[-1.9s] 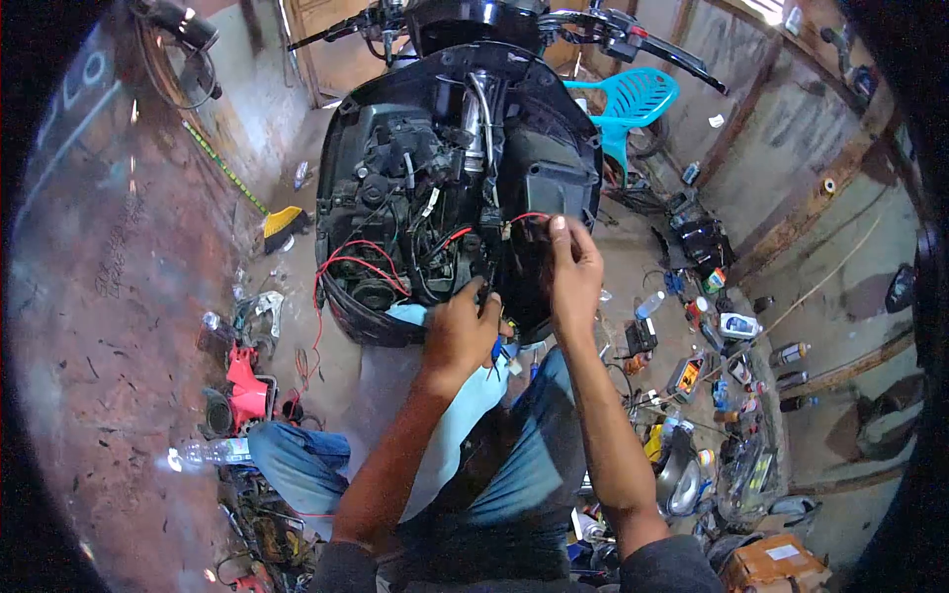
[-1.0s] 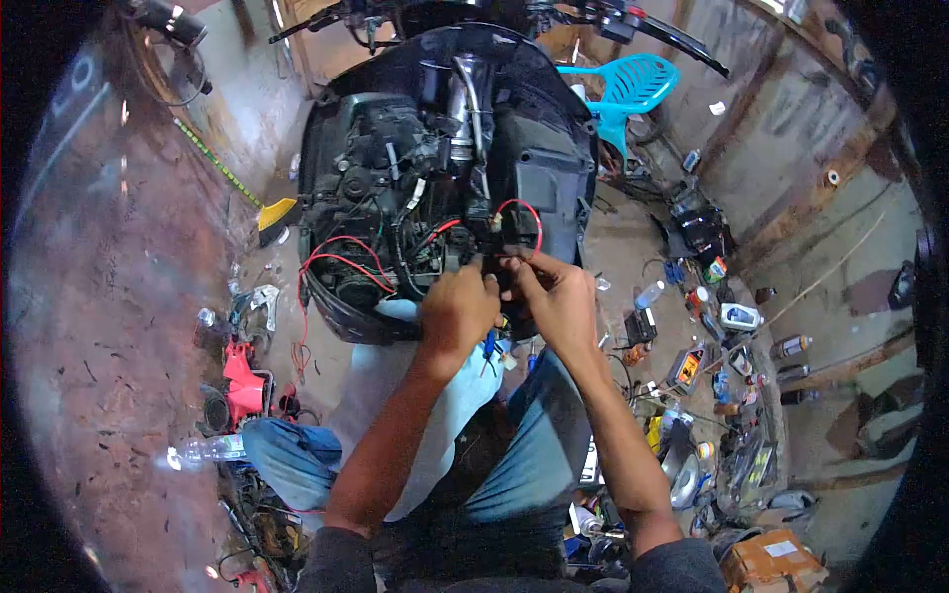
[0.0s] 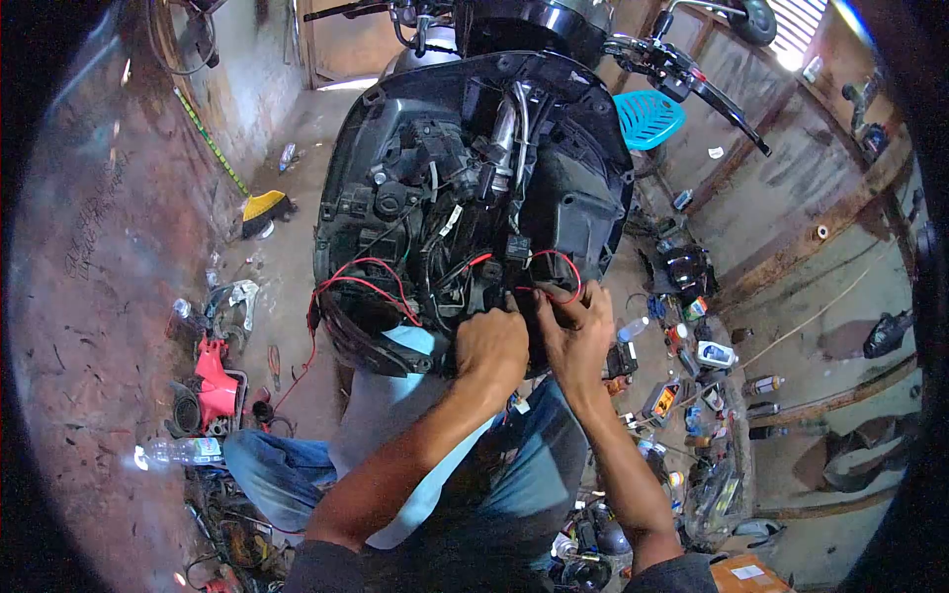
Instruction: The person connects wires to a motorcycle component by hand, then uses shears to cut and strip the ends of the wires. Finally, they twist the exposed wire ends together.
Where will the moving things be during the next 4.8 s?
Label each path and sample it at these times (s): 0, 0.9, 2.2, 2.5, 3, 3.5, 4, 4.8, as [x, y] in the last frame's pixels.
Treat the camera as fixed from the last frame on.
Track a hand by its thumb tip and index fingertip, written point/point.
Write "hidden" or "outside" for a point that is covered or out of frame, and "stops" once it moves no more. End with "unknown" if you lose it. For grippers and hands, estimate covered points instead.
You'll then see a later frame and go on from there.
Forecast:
short red wire lead: [572, 265] [557, 267] [532, 290] [523, 292] [520, 305] [528, 294] [538, 285] [539, 296]
left hand: [509, 330]/[504, 338] [538, 339]/[516, 301] [504, 292]/[513, 287] [502, 287]/[518, 284] [498, 280]/[515, 285] [495, 280]/[518, 284] [492, 290]/[506, 285] [515, 313]/[514, 302]
right hand: [545, 299]/[550, 286] [533, 296]/[535, 276] [527, 305]/[524, 298] [525, 299]/[523, 305] [522, 309]/[527, 301] [526, 303]/[526, 304] [528, 301]/[532, 297] [570, 368]/[562, 351]

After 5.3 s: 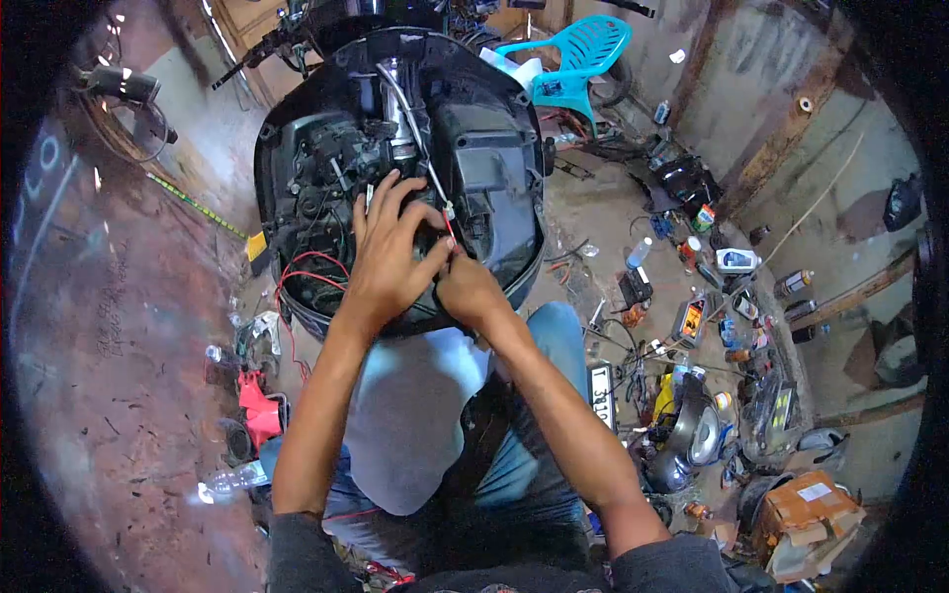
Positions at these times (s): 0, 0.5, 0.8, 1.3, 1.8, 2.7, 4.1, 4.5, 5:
short red wire lead: [451, 234] [439, 208] [442, 200] [446, 224] [442, 226] [443, 216] hidden [445, 239] [444, 246]
left hand: [449, 247]/[431, 222] [448, 217]/[437, 187] [437, 200]/[434, 179] [434, 179]/[426, 173] [433, 193]/[406, 186] [429, 175]/[419, 179] [431, 183]/[423, 161] [440, 191]/[419, 182] [433, 190]/[425, 193]
right hand: [439, 271]/[450, 253] [445, 260]/[451, 239] [446, 261]/[452, 246] [442, 263]/[453, 252] [448, 260]/[456, 263] [444, 262]/[454, 263] [457, 247]/[460, 256] [466, 256]/[472, 268] [462, 260]/[462, 271]

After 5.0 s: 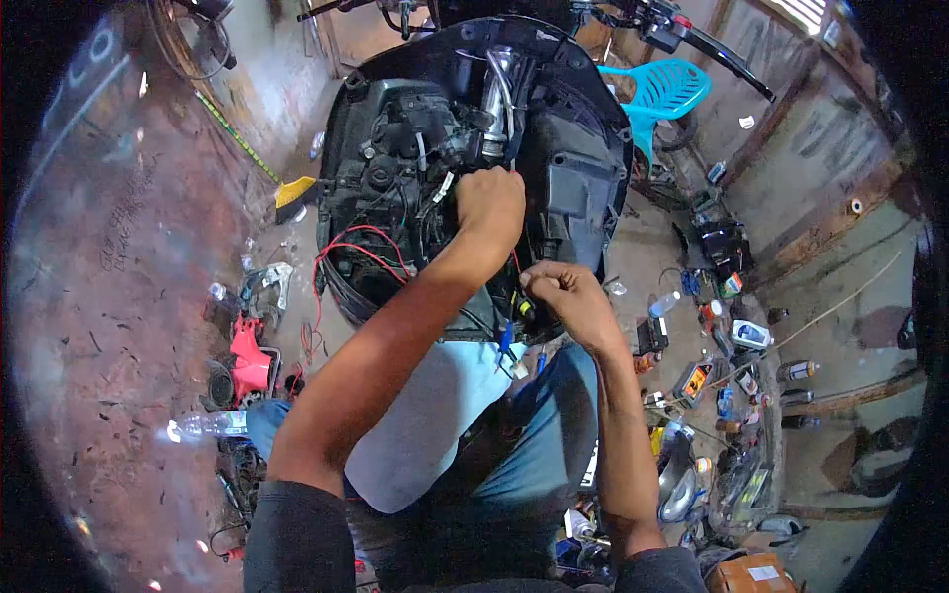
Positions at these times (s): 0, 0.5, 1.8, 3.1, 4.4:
left hand: [510, 196]/[500, 196] [516, 216]/[505, 207] [472, 257]/[484, 237] [498, 307]/[507, 288] [470, 333]/[467, 318]
right hand: [527, 280]/[522, 290] [530, 282]/[527, 300] [541, 308]/[532, 297] [524, 338]/[533, 316] [608, 380]/[611, 363]

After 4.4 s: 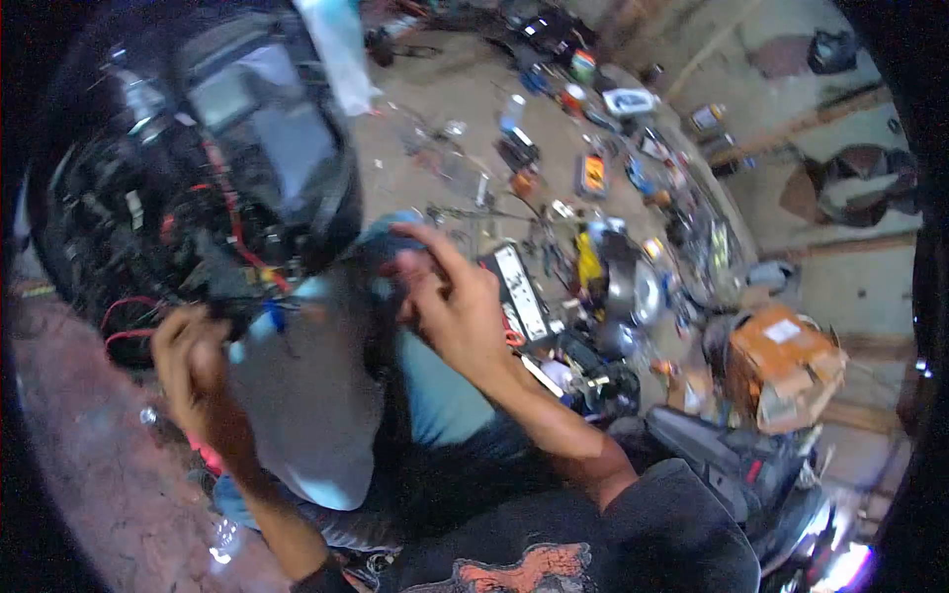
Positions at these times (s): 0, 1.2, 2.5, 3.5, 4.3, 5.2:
orange-handled shears: hidden hidden [313, 303] [312, 280] [378, 266] [465, 285]
left hand: [204, 343]/[204, 322] [252, 292]/[226, 289] [226, 298]/[222, 288] [214, 273]/[229, 268] [231, 297]/[214, 240] [253, 319]/[247, 303]
right hand: [410, 261]/[411, 233] [527, 316]/[532, 306] [326, 322]/[307, 273] [308, 304]/[295, 262] [348, 286]/[342, 250] [442, 301]/[430, 281]

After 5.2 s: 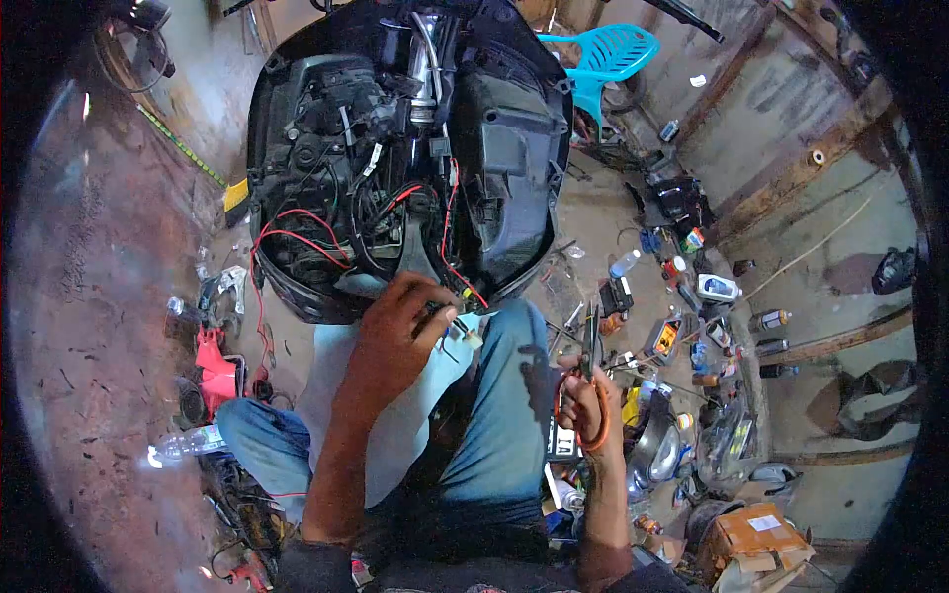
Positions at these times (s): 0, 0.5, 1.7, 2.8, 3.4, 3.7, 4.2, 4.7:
orange-handled shears: [589, 377] [578, 388] [489, 335] [491, 331] [489, 331] [484, 331] [483, 335] [496, 338]
left hand: [449, 317]/[449, 303] [446, 306]/[446, 301] [438, 278]/[445, 285] [454, 295]/[430, 309] [434, 286]/[418, 307] [428, 281]/[418, 301] [425, 278]/[420, 297] [432, 318]/[433, 317]
right hand: [569, 380]/[563, 363] [576, 374]/[559, 369] [454, 318]/[473, 317] [455, 319]/[479, 326] [453, 317]/[478, 326] [446, 317]/[471, 324] [443, 322]/[464, 321] [453, 323]/[476, 331]

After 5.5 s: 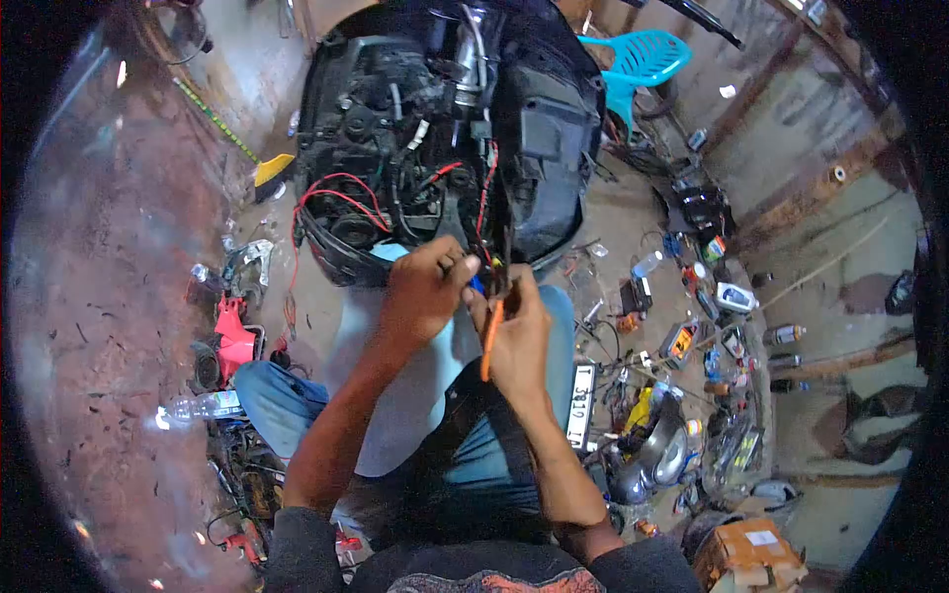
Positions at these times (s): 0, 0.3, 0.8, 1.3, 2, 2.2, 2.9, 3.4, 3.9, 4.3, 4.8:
orange-handled shears: [498, 304] [497, 297] [534, 314] [532, 328] [528, 322] [526, 315] [528, 303] stops
blue connector with wires: [476, 283] [478, 273] [495, 287] [492, 287] [488, 286] [488, 284] [498, 292] stops
left hand: [472, 262]/[458, 270] [470, 241]/[467, 260] [476, 214]/[466, 228] [486, 277]/[477, 274] [468, 270]/[466, 281] [471, 264]/[478, 276] [479, 252]/[484, 279] [477, 250]/[485, 281] [479, 245]/[486, 279] [479, 250]/[486, 285] [481, 252]/[490, 274]
right hand: [474, 294]/[498, 295] [473, 280]/[494, 279] [503, 299]/[521, 307] [525, 339]/[537, 311] [523, 333]/[530, 307] [521, 326]/[527, 294] [526, 318]/[530, 279] stops

